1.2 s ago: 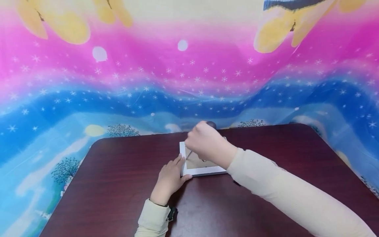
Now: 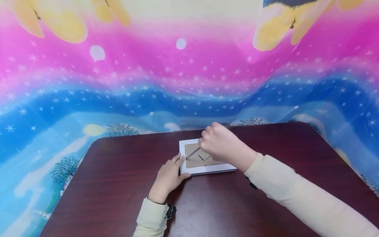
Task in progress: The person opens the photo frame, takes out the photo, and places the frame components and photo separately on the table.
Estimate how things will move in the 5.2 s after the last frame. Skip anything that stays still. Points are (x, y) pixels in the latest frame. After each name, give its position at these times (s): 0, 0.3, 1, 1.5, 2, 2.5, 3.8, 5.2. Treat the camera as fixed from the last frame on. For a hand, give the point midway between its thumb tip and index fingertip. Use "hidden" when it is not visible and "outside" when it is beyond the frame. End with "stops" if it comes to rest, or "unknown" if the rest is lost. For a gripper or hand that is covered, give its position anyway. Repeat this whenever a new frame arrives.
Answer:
white photo frame: (206, 157) (205, 166) (204, 165) (207, 156) (207, 155) (206, 155) stops
orange-handled screwdriver: (198, 148) (202, 128) (204, 127) (216, 147) (232, 151) (236, 152) (240, 150) (240, 151)
left hand: (189, 166) (190, 166) (190, 166) (189, 166) (189, 166) (189, 166) (196, 177) (192, 171)
right hand: (214, 143) (197, 146) (197, 145) (228, 146) (237, 151) (241, 153) (245, 150) (245, 152)

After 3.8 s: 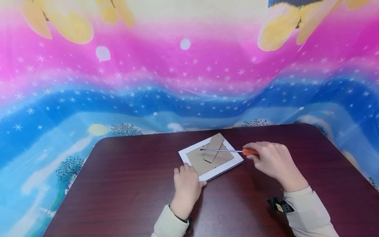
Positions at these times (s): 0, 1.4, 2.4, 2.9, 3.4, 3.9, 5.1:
left hand: (199, 178) (195, 172) (198, 176) (198, 178) (194, 169) stops

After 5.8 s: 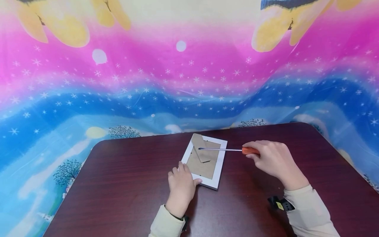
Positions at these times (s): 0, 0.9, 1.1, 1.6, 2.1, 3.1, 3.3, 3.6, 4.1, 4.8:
orange-handled screwdriver: (243, 151) (251, 146) (251, 146) (251, 146) (250, 147) (250, 147) (249, 147) (245, 150) (238, 154) (233, 157)
right hand: (248, 151) (257, 147) (257, 147) (257, 147) (256, 147) (255, 148) (254, 148) (250, 150) (242, 155) (238, 158)

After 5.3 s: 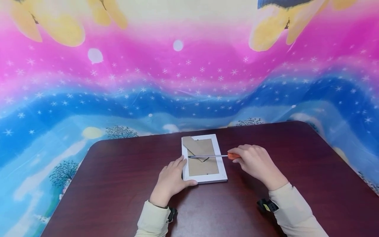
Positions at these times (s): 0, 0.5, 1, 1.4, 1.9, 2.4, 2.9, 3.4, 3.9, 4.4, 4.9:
white photo frame: (203, 158) (203, 158) (203, 158) (203, 158) (203, 158) (203, 158) (203, 157) (203, 158) (203, 159) (204, 163) (200, 172)
orange-handled screwdriver: (229, 156) (227, 151) (216, 145) (206, 146) (220, 143) (225, 145) (220, 145) (210, 143) (195, 148) (199, 124) (184, 129)
right hand: (234, 156) (233, 150) (228, 142) (220, 142) (228, 144) (230, 146) (228, 146) (225, 141) (210, 144) (192, 144) (184, 145)

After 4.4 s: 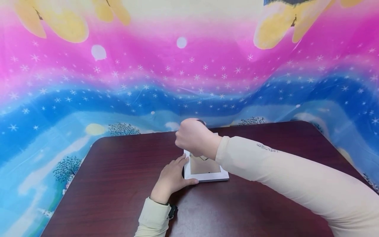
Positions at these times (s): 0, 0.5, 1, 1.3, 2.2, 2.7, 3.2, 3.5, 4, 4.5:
white photo frame: (205, 162) (202, 170) (202, 166) (205, 157) stops
orange-handled screwdriver: (201, 122) (186, 127) (191, 124) (193, 146) (216, 141) (224, 147) (230, 152) (233, 154) (239, 151) (253, 145)
right hand: (194, 142) (186, 143) (187, 141) (198, 136) (225, 140) (231, 148) (235, 152) (237, 154) (244, 152) (258, 147)

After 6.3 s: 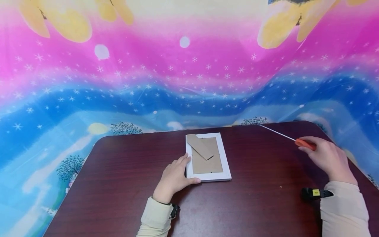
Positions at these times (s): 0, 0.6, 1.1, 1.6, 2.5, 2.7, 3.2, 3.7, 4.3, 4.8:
orange-handled screwdriver: (297, 142) (299, 147) (299, 148) (298, 151) stops
right hand: (303, 145) (308, 150) (308, 152) (307, 155) (305, 151) (301, 148) (283, 148) (263, 150) (242, 162) (232, 170)

